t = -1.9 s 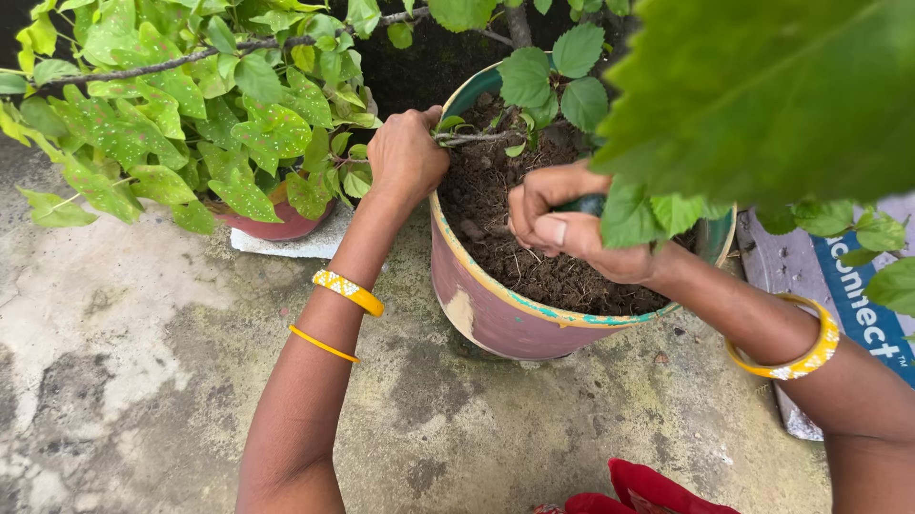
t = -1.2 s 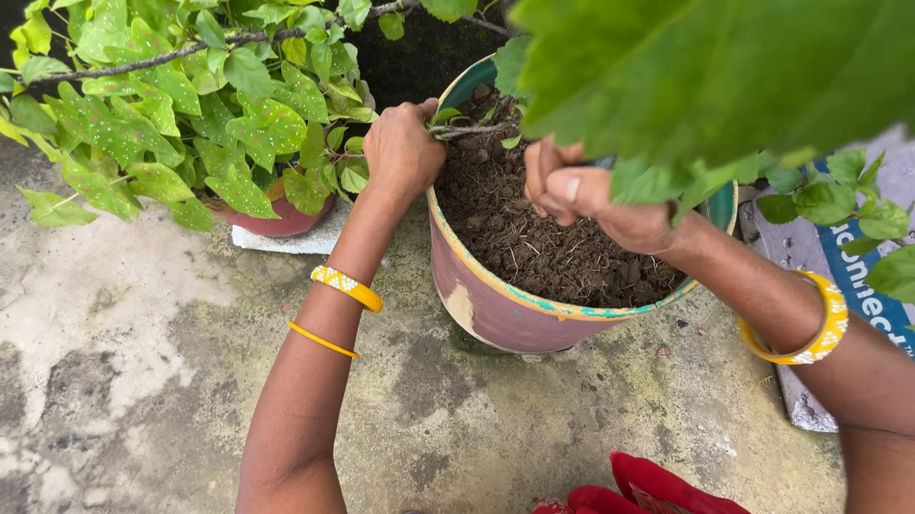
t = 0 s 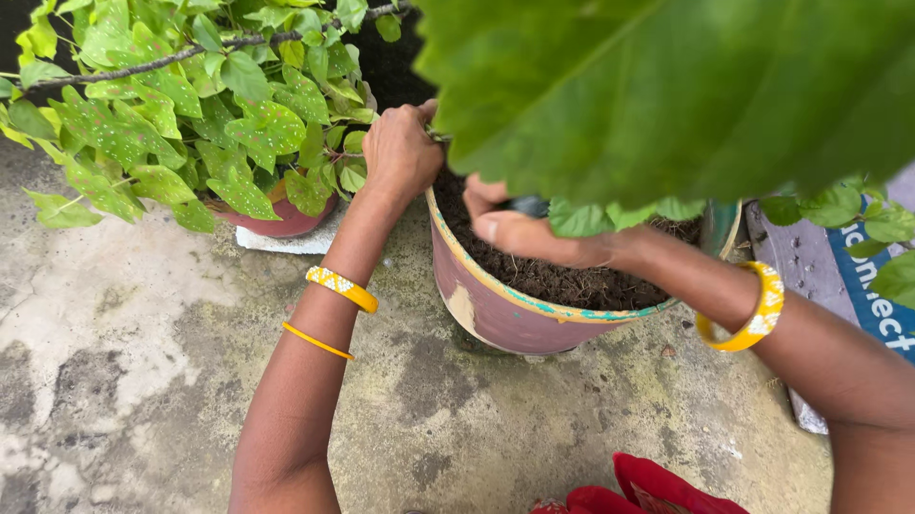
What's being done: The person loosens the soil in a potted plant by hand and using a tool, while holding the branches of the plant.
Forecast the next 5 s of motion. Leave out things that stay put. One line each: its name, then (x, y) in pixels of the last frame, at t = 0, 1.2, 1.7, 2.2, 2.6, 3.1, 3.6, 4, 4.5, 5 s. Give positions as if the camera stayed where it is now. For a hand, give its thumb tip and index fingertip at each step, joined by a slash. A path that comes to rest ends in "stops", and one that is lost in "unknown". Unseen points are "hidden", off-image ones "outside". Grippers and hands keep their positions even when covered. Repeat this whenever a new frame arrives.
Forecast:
green-handled metal digging tool: (523, 207) (487, 169) (490, 144) (478, 175) (560, 176) (526, 151) (503, 207) (493, 233) (497, 211) (453, 200)
left hand: (445, 127)/(441, 115) (429, 132)/(439, 109) (424, 139)/(437, 101) (424, 138)/(439, 103) (426, 136)/(440, 107) (428, 137)/(439, 103) (446, 140)/(426, 129) (429, 170)/(420, 157) (437, 153)/(430, 138) (434, 136)/(429, 118)
right hand: (486, 236)/(492, 219) (466, 117)/(488, 146) (462, 114)/(478, 148) (484, 129)/(497, 151) (519, 177)/(539, 199) (500, 115)/(520, 146) (455, 145)/(462, 168) (613, 211)/(615, 202) (601, 197)/(600, 181) (487, 166)/(479, 149)

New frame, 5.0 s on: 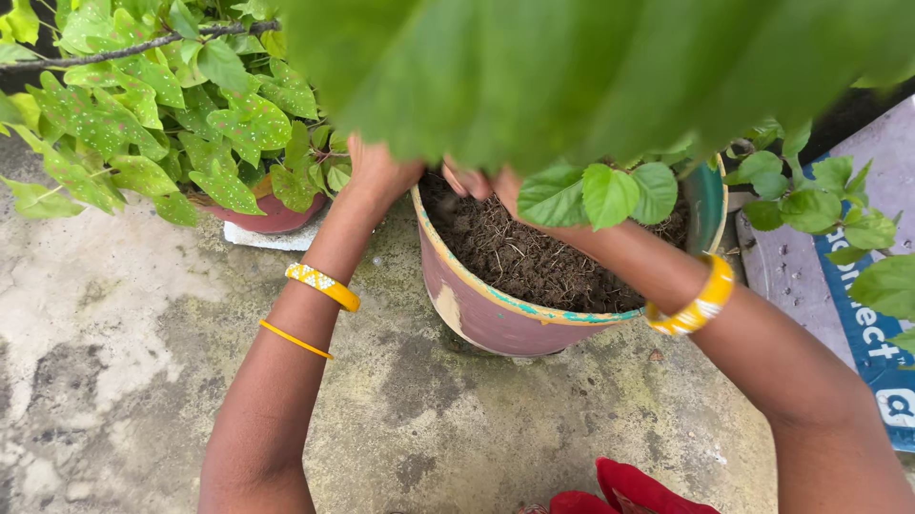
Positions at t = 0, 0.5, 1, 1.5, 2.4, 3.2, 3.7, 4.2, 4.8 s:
green-handled metal digging tool: (448, 200) hidden hidden hidden hidden hidden (518, 205) (497, 232) (507, 207)
left hand: (431, 135)/(426, 117) (423, 149)/(422, 128) (393, 207)/(399, 184) (404, 215)/(413, 192) (421, 141)/(436, 107) (421, 140)/(434, 104) stops
right hand: (483, 167)/(475, 150) (481, 182)/(477, 157) (520, 220)/(516, 189) (622, 206)/(621, 175) (520, 294)/(510, 266) (538, 278)/(534, 243) (553, 180)/(531, 190) (523, 263)/(498, 230) (600, 225)/(575, 179)

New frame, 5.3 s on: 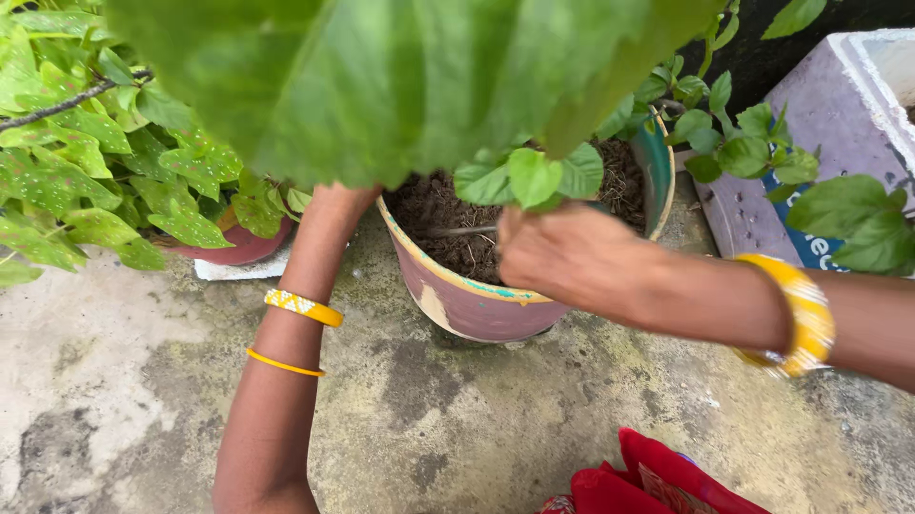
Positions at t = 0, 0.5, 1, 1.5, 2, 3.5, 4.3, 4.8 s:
green-handled metal digging tool: (486, 230) (441, 196) (488, 191) (455, 190) (465, 186) (472, 209) (497, 202) (468, 193)
left hand: (390, 133)/(382, 98) (359, 139)/(365, 105) (368, 136)/(376, 100) (364, 136)/(369, 102) stops
right hand: (540, 225)/(531, 203) (498, 177)/(480, 158) (511, 187)/(498, 167) (498, 203)/(488, 184) (530, 197)/(518, 158) (506, 240)/(519, 230) (531, 218)/(563, 216) (519, 219)/(488, 198)

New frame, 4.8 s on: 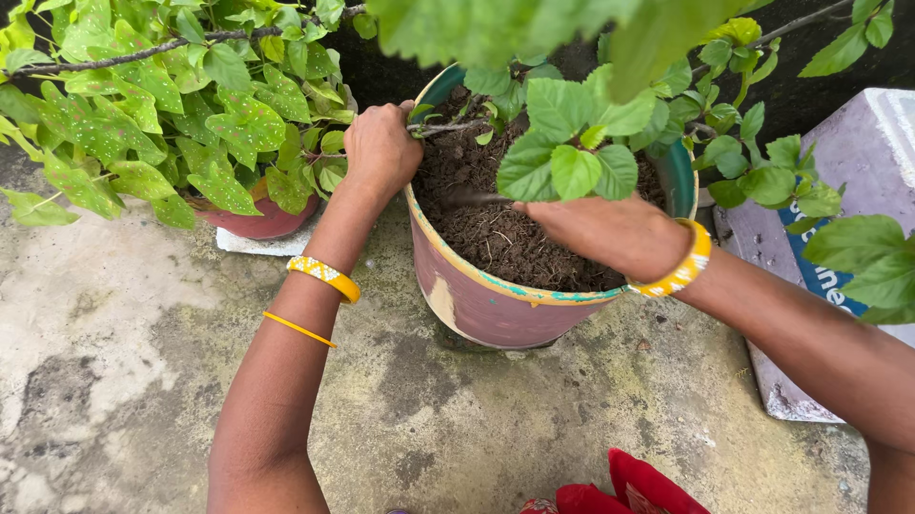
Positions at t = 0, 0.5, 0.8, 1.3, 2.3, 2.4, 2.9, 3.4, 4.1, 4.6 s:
green-handled metal digging tool: (503, 198) hidden hidden hidden (507, 136) (505, 139) (493, 150) (483, 160) (479, 167) (484, 148)
right hand: (551, 229)/(522, 205) (566, 195)/(552, 169) (558, 190)/(555, 174) (593, 196)/(562, 165) (539, 186)/(524, 161) (537, 173)/(524, 150) (568, 191)/(556, 160) (547, 189)/(539, 175) (546, 199)/(544, 178) (578, 125)/(551, 127)

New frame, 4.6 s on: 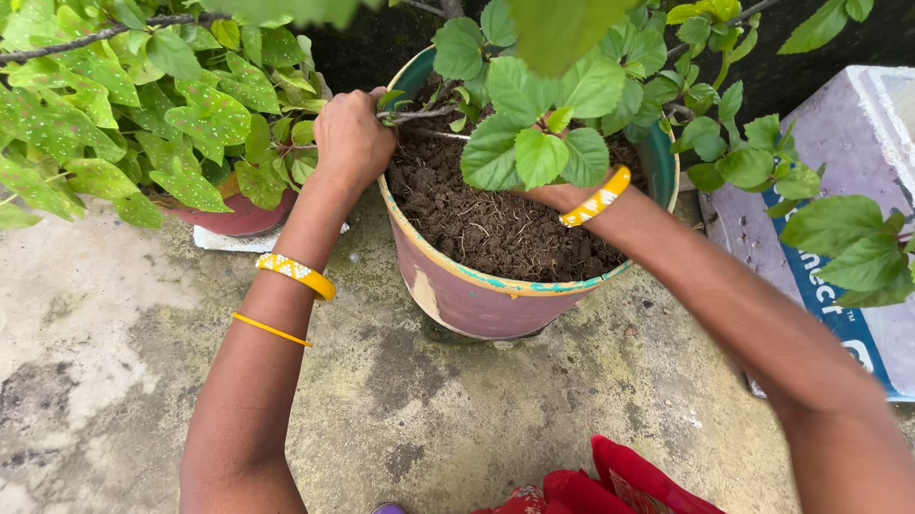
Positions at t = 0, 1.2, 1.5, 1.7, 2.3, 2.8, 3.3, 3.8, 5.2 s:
green-handled metal digging tool: (457, 137) (465, 145) (467, 166) (484, 141) (470, 151) (474, 141) (466, 156) (459, 149) hidden
left hand: (380, 123)/(386, 91) (383, 130)/(385, 116) (399, 119)/(395, 90) (388, 120)/(392, 92) (393, 129)/(392, 88) (388, 118)/(388, 86) (386, 128)/(384, 111) (381, 126)/(391, 94) (380, 126)/(390, 95)
right hand: (552, 111)/(525, 113) (558, 125)/(549, 123) (559, 141)/(552, 138) (569, 133)/(553, 129) (552, 136)/(539, 127) (557, 137)/(540, 131) (547, 134)/(543, 132) (547, 130)/(538, 124) (565, 114)/(555, 114)

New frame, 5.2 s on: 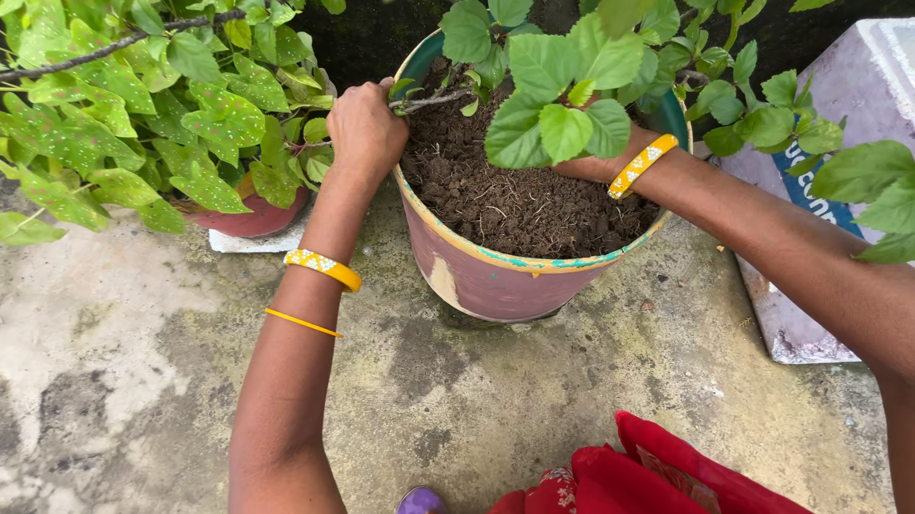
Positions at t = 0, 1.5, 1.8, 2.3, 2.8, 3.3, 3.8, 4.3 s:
green-handled metal digging tool: hidden hidden (490, 115) (471, 153) (476, 139) (482, 126) (486, 114) hidden
left hand: (385, 114)/(393, 82) (387, 119)/(392, 95) (388, 117)/(388, 107) (389, 116)/(393, 82) stops
right hand: (571, 88)/(560, 90) (580, 167)/(568, 143) (531, 165)/(520, 150) (525, 165)/(515, 145) (558, 158)/(534, 129) (557, 151)/(549, 131) (556, 145)/(547, 115) (555, 166)/(548, 124)

